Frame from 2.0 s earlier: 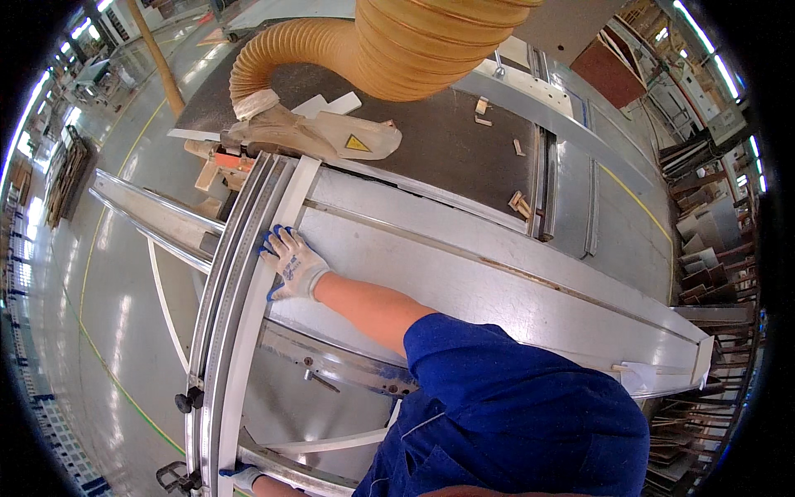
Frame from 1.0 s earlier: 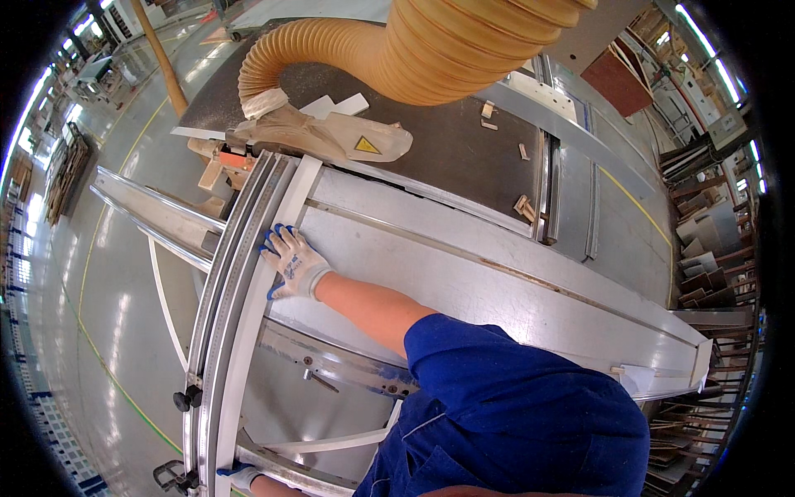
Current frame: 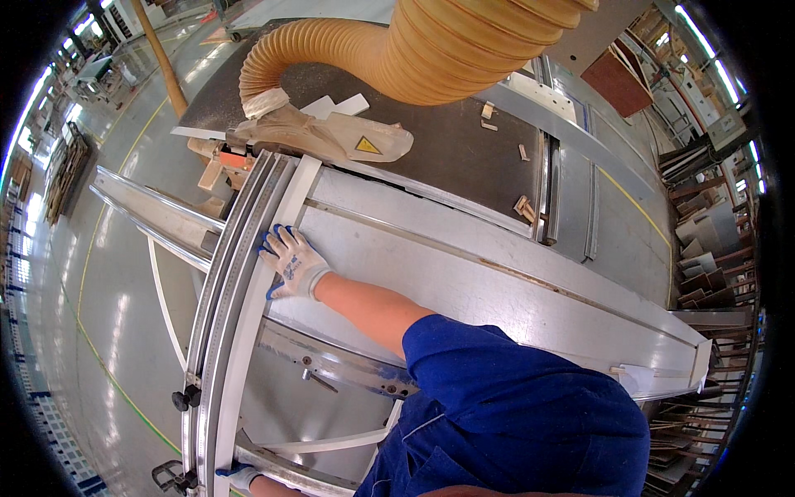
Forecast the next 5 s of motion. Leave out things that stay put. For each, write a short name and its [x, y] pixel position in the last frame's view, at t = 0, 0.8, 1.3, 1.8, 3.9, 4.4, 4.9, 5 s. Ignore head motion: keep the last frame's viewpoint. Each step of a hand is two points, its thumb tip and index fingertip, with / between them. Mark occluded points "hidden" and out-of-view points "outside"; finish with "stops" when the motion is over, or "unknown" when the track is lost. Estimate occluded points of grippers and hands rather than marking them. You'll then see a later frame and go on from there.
long narrow white board strip: [250, 326] [250, 326] [250, 325] [250, 323] hidden hidden hidden outside
metal sliding saw table with crosscut fence: [416, 255] [416, 255] [416, 254] [416, 252] [507, 304] stops

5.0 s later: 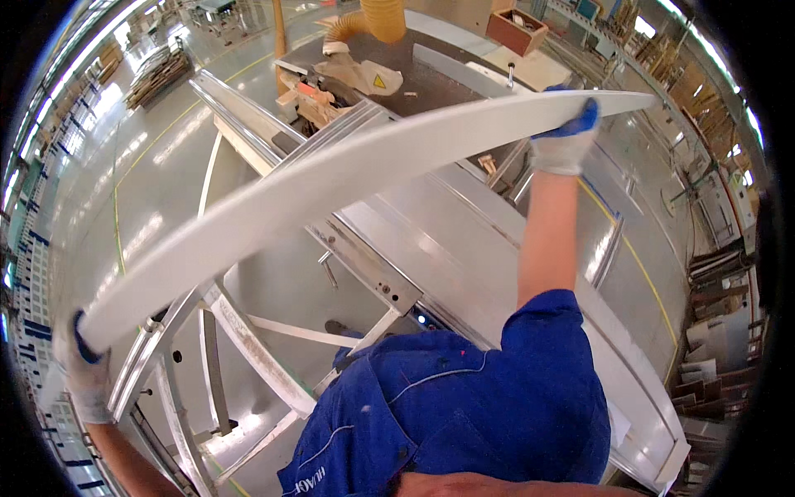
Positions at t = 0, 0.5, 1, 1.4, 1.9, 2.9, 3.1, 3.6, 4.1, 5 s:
long narrow white board strip: [323, 178] [321, 252] [281, 252] [263, 244] [283, 224] [274, 217] [273, 213] [271, 210] stops
metal sliding saw table with crosscut fence: [460, 248] [460, 248] [460, 248] [433, 207] [433, 198] [420, 186] [415, 182] [409, 177] [406, 175] [399, 170]
left hand: [96, 350]/[72, 313] [185, 391]/[173, 369] [195, 344]/[199, 335] [184, 333]/[193, 325] [181, 326]/[191, 321] [178, 313]/[187, 311] [177, 309]/[187, 307] [175, 304]/[186, 302] [173, 303]/[183, 302] [172, 299]/[182, 296]
right hand: [593, 109]/[572, 96] [407, 179]/[393, 182] [321, 207]/[333, 210] [335, 193]/[342, 165] [329, 190]/[336, 164] [317, 182]/[324, 158] [313, 180]/[321, 156] [310, 176]/[318, 152] [308, 173]/[316, 150] [305, 171]/[312, 148]

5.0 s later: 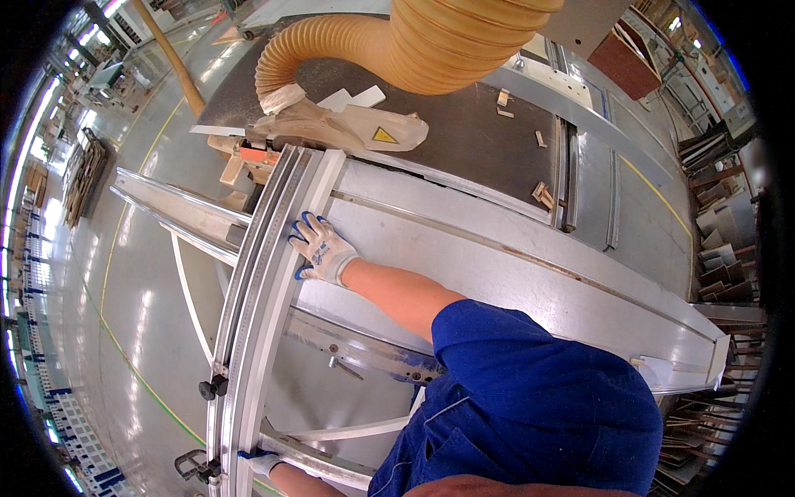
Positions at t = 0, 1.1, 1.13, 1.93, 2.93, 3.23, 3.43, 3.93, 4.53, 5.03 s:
long narrow white board strip: [273, 319] [304, 476] [311, 482] outside outside outside outside outside outside outside
metal sliding saw table with crosscut fence: [435, 240] [542, 442] [542, 442] [542, 442] [542, 442] [542, 442] [542, 442] [542, 442] outside outside
left hand: [233, 447]/[238, 433] [284, 479]/[287, 472] [291, 480]/[294, 477] outside outside outside outside outside outside outside
right hand: [304, 275]/[296, 237] [383, 240]/[377, 226] [393, 228]/[389, 213] [500, 221]/[513, 184] outside outside/[425, 494] [420, 484]/[400, 475] [386, 439]/[362, 424] outside outside

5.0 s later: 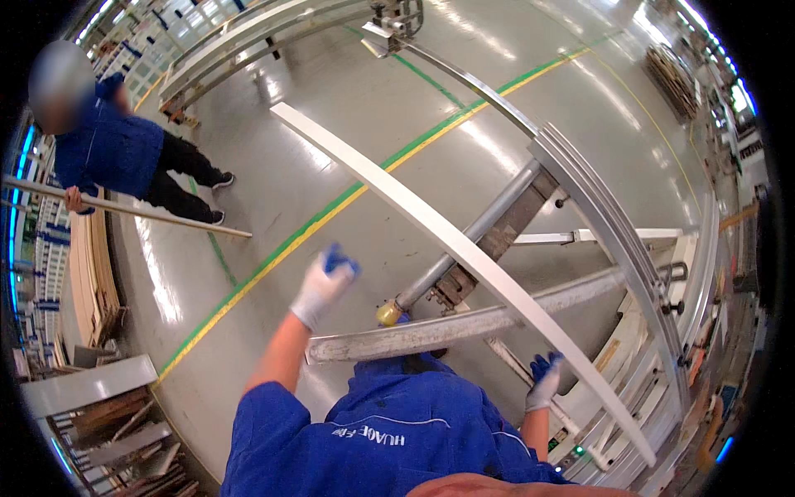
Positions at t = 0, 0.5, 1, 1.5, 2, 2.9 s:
long narrow white board strip: [478, 263] [422, 214] [416, 189] [448, 202] [505, 179] [521, 162]
left hand: [353, 268]/[340, 249] [298, 128]/[297, 124] [315, 103]/[294, 101] [317, 109]/[336, 102] [385, 98]/[395, 100] [419, 88]/[421, 91]
right hand: [559, 356]/[545, 353] [640, 385]/[634, 376] [642, 374]/[637, 366] [647, 380]/[642, 371] [645, 352]/[644, 343] [641, 318]/[638, 309]

